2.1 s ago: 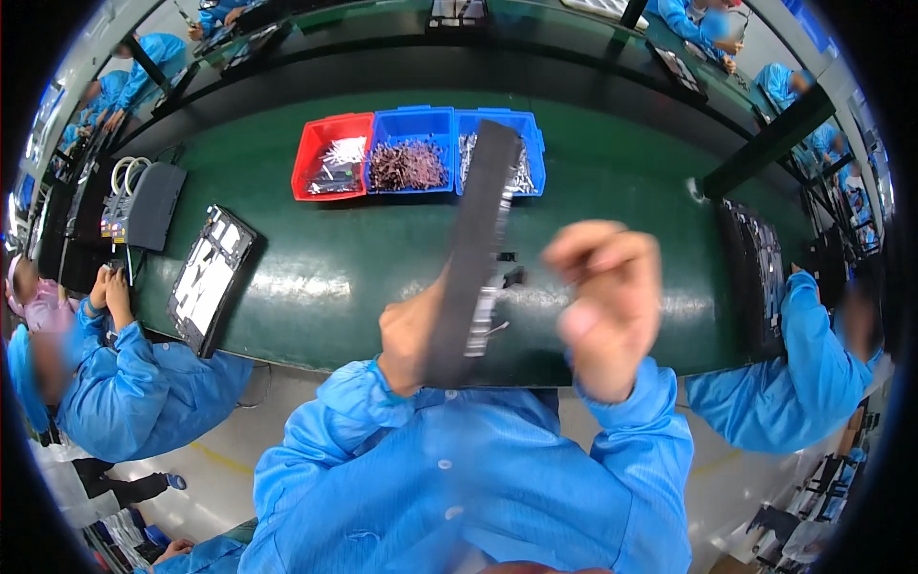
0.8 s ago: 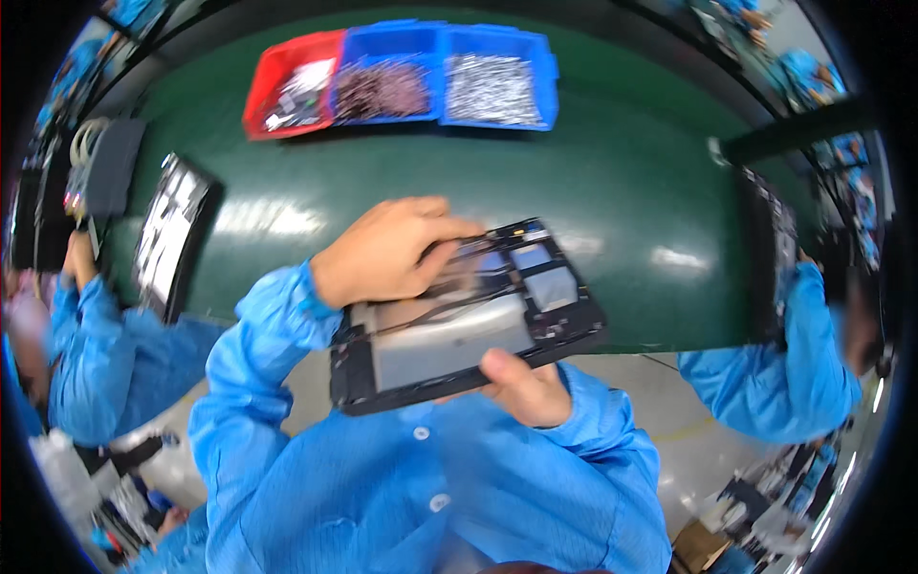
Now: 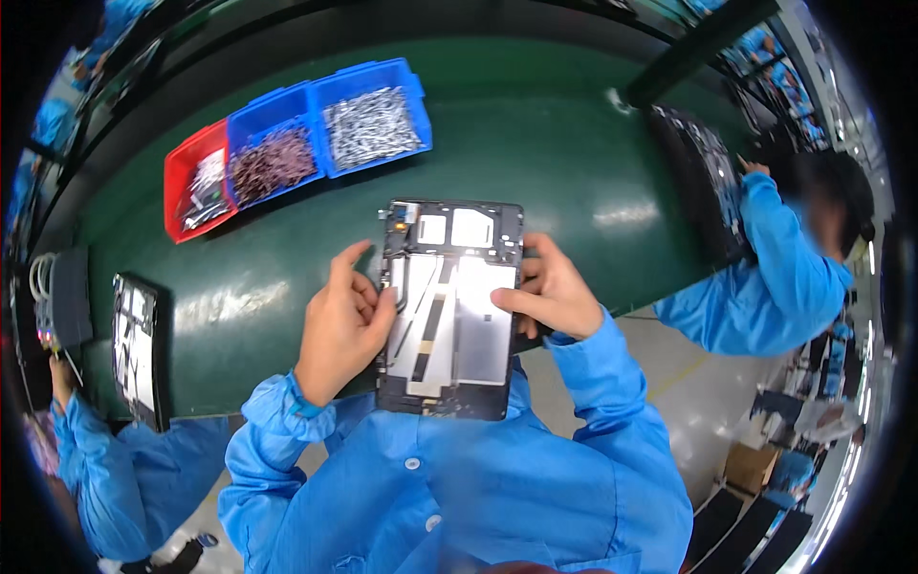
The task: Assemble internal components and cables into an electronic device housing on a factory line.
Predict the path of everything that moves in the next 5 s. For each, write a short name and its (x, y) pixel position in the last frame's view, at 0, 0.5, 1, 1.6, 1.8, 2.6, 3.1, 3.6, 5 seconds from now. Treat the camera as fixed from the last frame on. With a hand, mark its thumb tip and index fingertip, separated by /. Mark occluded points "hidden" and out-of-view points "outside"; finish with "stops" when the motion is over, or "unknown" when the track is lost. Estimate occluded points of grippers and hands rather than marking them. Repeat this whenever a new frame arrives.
left hand: (387, 296)/(364, 248) (384, 297)/(360, 247) (388, 297)/(364, 245) (353, 272)/(338, 234) (359, 274)/(348, 241) (362, 277)/(353, 245) (362, 279)/(352, 248) (360, 282)/(350, 251) (414, 423)/(370, 332)
right hand: (496, 300)/(493, 260) (517, 253)/(522, 240) (502, 247)/(521, 233) (512, 244)/(528, 224) (514, 243)/(531, 223) (509, 242)/(528, 227) (507, 246)/(520, 216) (496, 250)/(514, 223) (499, 328)/(512, 254)

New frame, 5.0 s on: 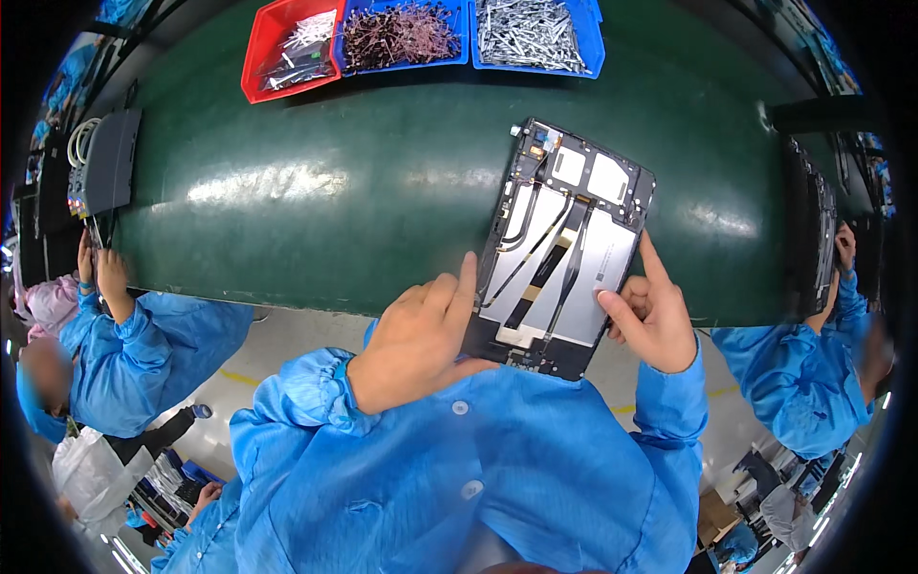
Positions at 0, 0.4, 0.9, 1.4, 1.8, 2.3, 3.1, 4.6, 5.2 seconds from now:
open black tablet housing: (559, 251) (562, 257) (571, 254) (583, 263) (584, 265) (584, 272) (584, 272) (569, 272) (563, 262)
left hand: (485, 368)/(476, 257) (488, 250)/(479, 236) (493, 256)/(483, 240) (503, 262)/(499, 227) (482, 225)/(468, 221) (485, 228)/(470, 223) (483, 233)/(468, 228) (479, 240)/(465, 235) (477, 252)/(465, 223)
right hand: (606, 299)/(641, 227) (607, 296)/(640, 231) (607, 295)/(639, 229) (605, 285)/(647, 222) (541, 275)/(634, 186) (553, 273)/(629, 185) (615, 236)/(636, 208) (567, 265)/(632, 205) (607, 260)/(646, 222)

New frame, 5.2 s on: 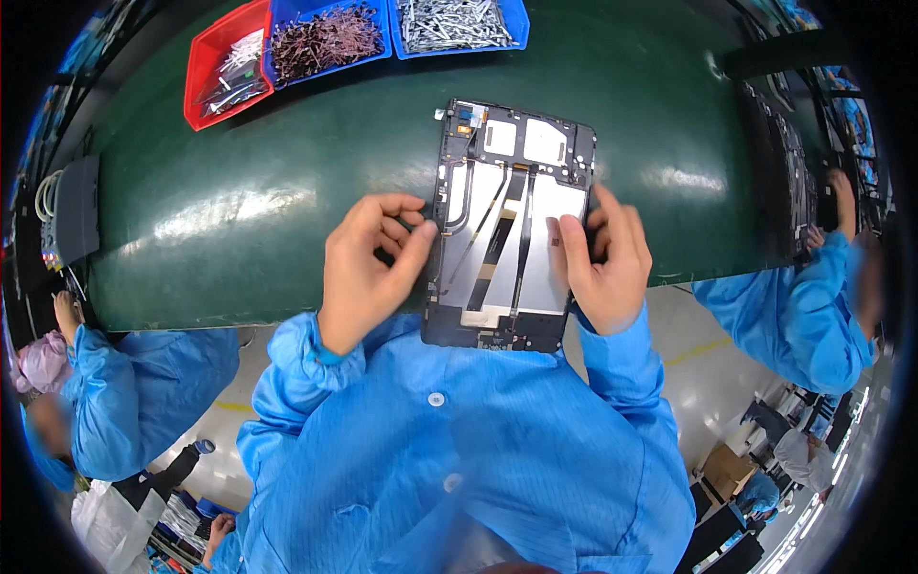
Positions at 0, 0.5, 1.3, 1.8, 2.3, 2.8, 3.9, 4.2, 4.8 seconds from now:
open black tablet housing: (509, 227) (468, 236) (139, 192) stops
small thin flex cable: hidden hidden hidden hidden hidden (359, 7) (518, 160) (517, 162) (515, 167)
left hand: (432, 237)/(415, 211) (530, 356)/(550, 325) (171, 268)/(166, 243) (367, 70)/(359, 49) (386, 30)/(378, 21) (350, 18)/(340, 13) (503, 168)/(511, 157) stops
right hand: (567, 225)/(601, 180) (533, 265)/(544, 197) (597, 181)/(593, 153) (609, 159)/(607, 148) (608, 159)/(605, 153) (598, 159)/(595, 153) (522, 173)/(519, 161) (530, 175)/(530, 169) (522, 175)/(525, 171)

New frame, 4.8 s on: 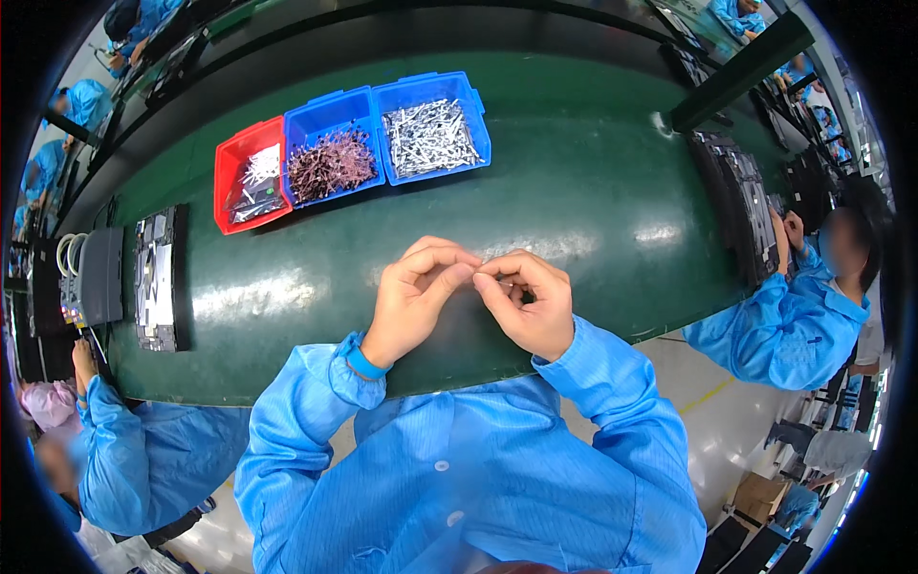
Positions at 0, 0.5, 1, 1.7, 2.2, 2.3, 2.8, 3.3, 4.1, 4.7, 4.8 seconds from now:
open black tablet housing: (688, 75) (688, 75) (688, 75) (652, 35) (577, 189) (562, 261) (512, 294) (486, 323) (475, 333) stops
small thin flex cable: (476, 268) (466, 254) (472, 250) (467, 253) (450, 228) (461, 233) (515, 308) (475, 333) (434, 318) (420, 300) (419, 298)
left hand: (467, 271)/(474, 259) (442, 265)/(446, 251) (446, 261)/(448, 254) (443, 264)/(444, 252) (427, 253)/(432, 244) (438, 258)/(443, 248) (502, 321)/(501, 311) (465, 349)/(465, 339) (417, 325)/(420, 312) (402, 307)/(399, 283) (402, 300)/(403, 291)
right hand: (483, 274)/(484, 271) (525, 230)/(520, 224) (634, 86)/(654, 91) (666, 62)/(668, 76) (565, 260)/(553, 274) (545, 338)/(525, 350) (593, 278)/(606, 259) (534, 238)/(541, 216) (449, 325)/(440, 309) (439, 304)/(441, 298) (437, 303)/(441, 299)

